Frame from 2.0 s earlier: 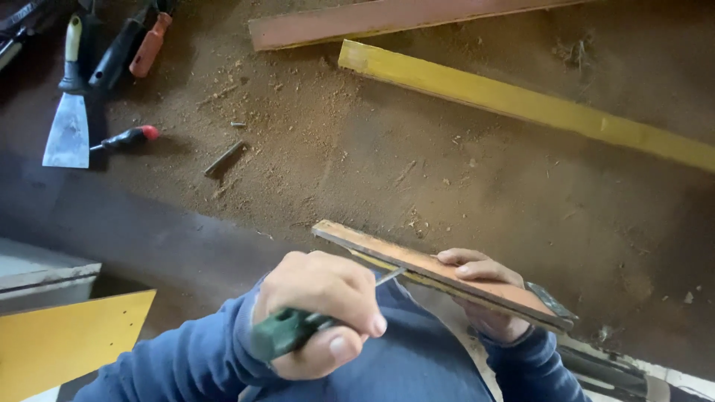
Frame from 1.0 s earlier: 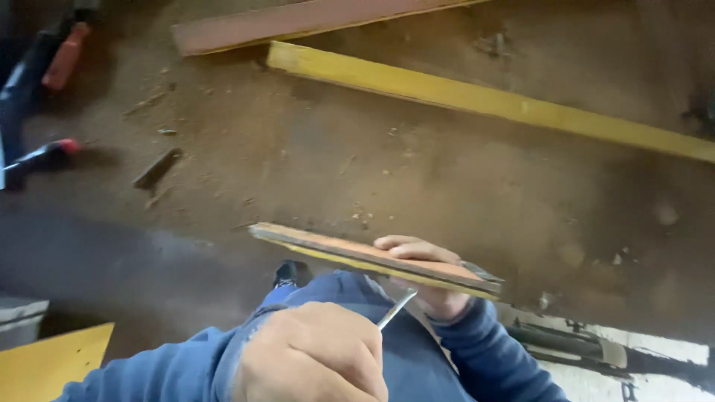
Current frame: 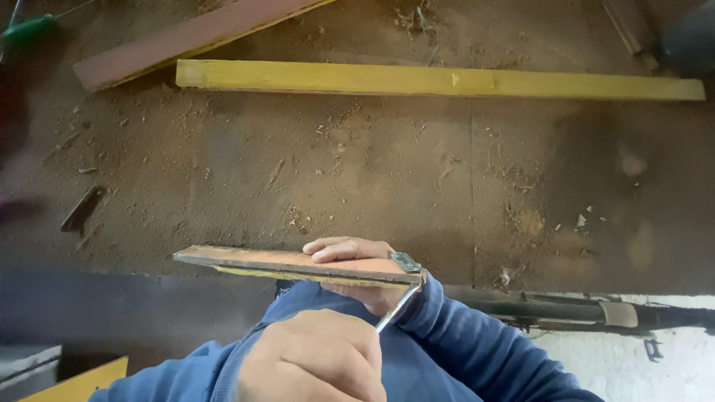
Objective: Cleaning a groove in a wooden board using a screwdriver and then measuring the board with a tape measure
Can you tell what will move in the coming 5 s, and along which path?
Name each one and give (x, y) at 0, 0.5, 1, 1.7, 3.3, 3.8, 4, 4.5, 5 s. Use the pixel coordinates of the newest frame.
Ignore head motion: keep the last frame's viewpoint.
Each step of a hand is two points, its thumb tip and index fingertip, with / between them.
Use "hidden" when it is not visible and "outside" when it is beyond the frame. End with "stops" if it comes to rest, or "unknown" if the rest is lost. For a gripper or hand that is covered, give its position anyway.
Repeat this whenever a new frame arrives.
dark green-handled flat screwdriver: (380, 326) (143, 360) outside (89, 400) hidden hidden (43, 373) outside (148, 251)
short yellow and brown grooved board: (299, 267) (314, 265) (339, 249) (296, 205) (59, 112) stops
long yellow and brown grooved board: (441, 82) (441, 82) (441, 82) (441, 82) (409, 108) (384, 194) (433, 187) stops
left hand: outside (148, 383)/(195, 365) (9, 396)/(48, 370) (107, 390)/(112, 379) unknown
right hand: (325, 283)/(317, 262) (325, 281)/(318, 260) (340, 275)/(330, 245) (292, 214)/(286, 197) (292, 122)/(301, 97) (289, 230)/(306, 226) (312, 232)/(308, 208) (312, 220)/(329, 196) (310, 216)/(331, 195)

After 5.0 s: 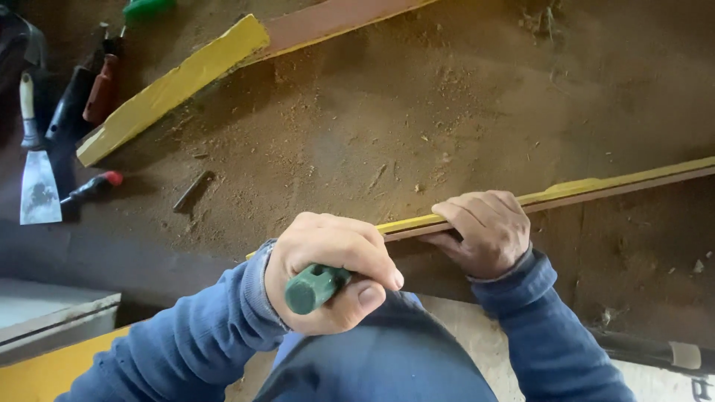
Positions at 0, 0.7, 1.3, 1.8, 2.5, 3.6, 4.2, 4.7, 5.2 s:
dark green-handled flat screwdriver: (324, 283) (226, 291) (137, 303) (21, 297) (158, 303) (211, 287) (211, 287) (213, 285) (207, 284)
long yellow and brown grooved board: (520, 204) (501, 208) (493, 214) (488, 214) (477, 215) (455, 223) (456, 222) (461, 222) (478, 212)
left hand: (383, 287)/(397, 285) (270, 291)/(283, 283) (191, 304)/(194, 295) (45, 295)/(109, 261) (190, 300)/(176, 275) (236, 286)/(227, 268) (236, 285)/(231, 265) (236, 285)/(234, 264) (238, 276)/(232, 259)
right hand: (419, 231)/(439, 211) (415, 229)/(432, 211) (404, 230)/(415, 217) (404, 231)/(413, 217) (394, 240)/(405, 217) (390, 250)/(405, 222) (388, 250)/(405, 222) (394, 244)/(415, 219) (382, 246)/(406, 217)

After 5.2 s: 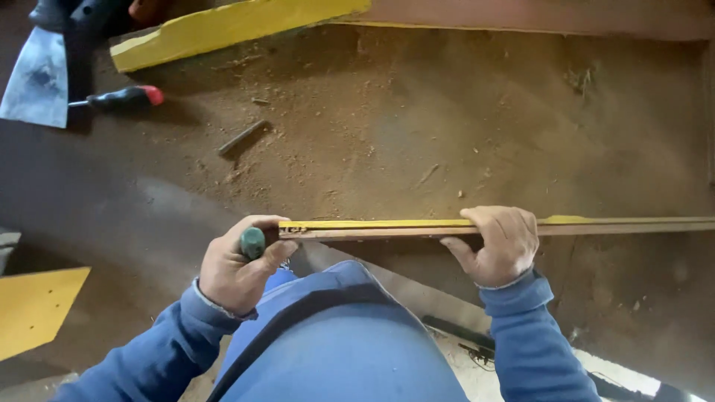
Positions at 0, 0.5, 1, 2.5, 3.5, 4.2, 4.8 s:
dark green-handled flat screwdriver: (255, 241) (258, 240) (206, 274) (391, 303) (670, 373) (619, 334) outside
long yellow and brown grooved board: (520, 227) (519, 229) (500, 233) (532, 260) (591, 281) (509, 258) (603, 280)
left hand: (291, 240)/(286, 221) (295, 239)/(288, 221) (244, 258)/(251, 244) (433, 298)/(424, 279) (688, 362)/(665, 346) (645, 318)/(626, 318) outside
right hand: (443, 239)/(465, 217) (444, 237)/(466, 214) (454, 231)/(463, 226) (541, 274)/(553, 249) (596, 281)/(615, 275) (644, 302)/(653, 285) (667, 302)/(683, 296)

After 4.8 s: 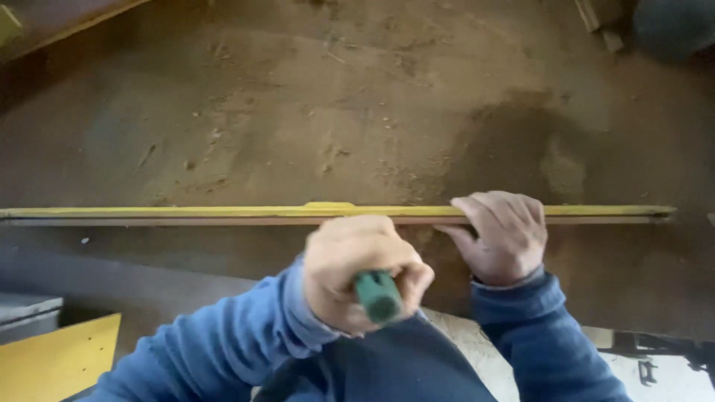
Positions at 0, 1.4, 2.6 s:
dark green-handled flat screwdriver: (374, 288) (422, 279) (558, 388)
long yellow and brown grooved board: (330, 213) (362, 210) (383, 224)
left hand: (425, 261)/(416, 270) (461, 259)/(453, 257) (516, 275)/(531, 247)
right hand: (434, 218)/(456, 205) (543, 244)/(572, 237) outside/(505, 359)

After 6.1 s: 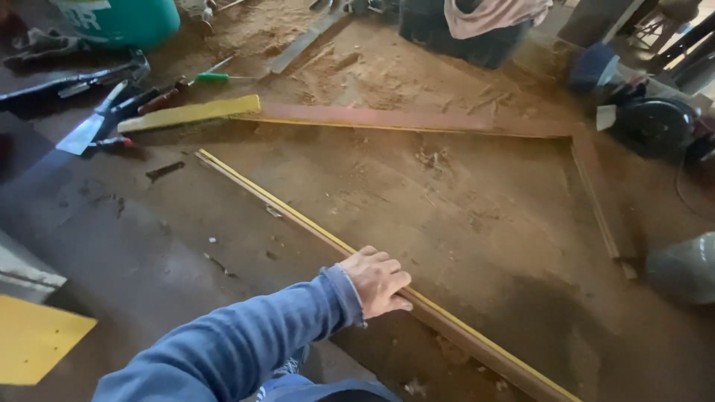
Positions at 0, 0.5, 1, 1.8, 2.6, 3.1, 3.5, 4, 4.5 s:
dark green-handled flat screwdriver: hidden hidden (439, 377) (442, 375) (442, 375) (436, 369) (451, 367) outside (471, 398)
long yellow and brown grooved board: (369, 268) (377, 230) stops
L-shaped brown and yellow wooden frame piece: (419, 122) (419, 122) (402, 112) (477, 63) (515, 180) (406, 330) (416, 351) (390, 325) (388, 328)
left hand: (407, 306)/(403, 283) (368, 220)/(362, 207) (310, 128)/(312, 104) (338, 83)/(326, 67) (364, 152)/(362, 140) (314, 315)/(300, 303) (306, 325)/(313, 314) (315, 312)/(298, 303) (319, 305)/(305, 301)

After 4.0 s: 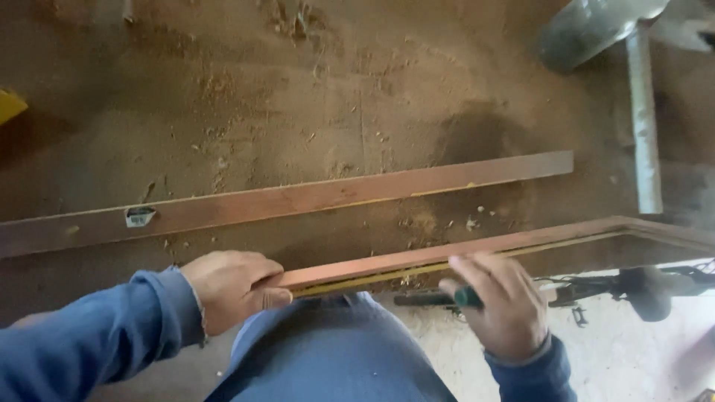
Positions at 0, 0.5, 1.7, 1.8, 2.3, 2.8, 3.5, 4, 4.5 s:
dark green-handled flat screwdriver: (483, 297) (471, 265) (466, 264) (478, 261) (479, 251) (480, 250) hidden hidden (362, 278)
L-shaped brown and yellow wooden frame piece: (385, 269) (381, 268) (395, 261) (405, 260) (384, 251) (381, 251) (329, 274) stops
left hand: (292, 295)/(265, 296) (291, 287)/(271, 288) (265, 241)/(242, 194) (274, 331)/(281, 286) (260, 341)/(261, 317) (216, 338)/(215, 318) (238, 295)/(249, 281) (237, 297)/(245, 287) (255, 306)/(235, 283)
right hand: (441, 285)/(457, 262) (444, 261)/(436, 247) (453, 262)/(441, 239) (464, 276)/(454, 239) (459, 256)/(454, 223) (461, 257)/(454, 229) unknown

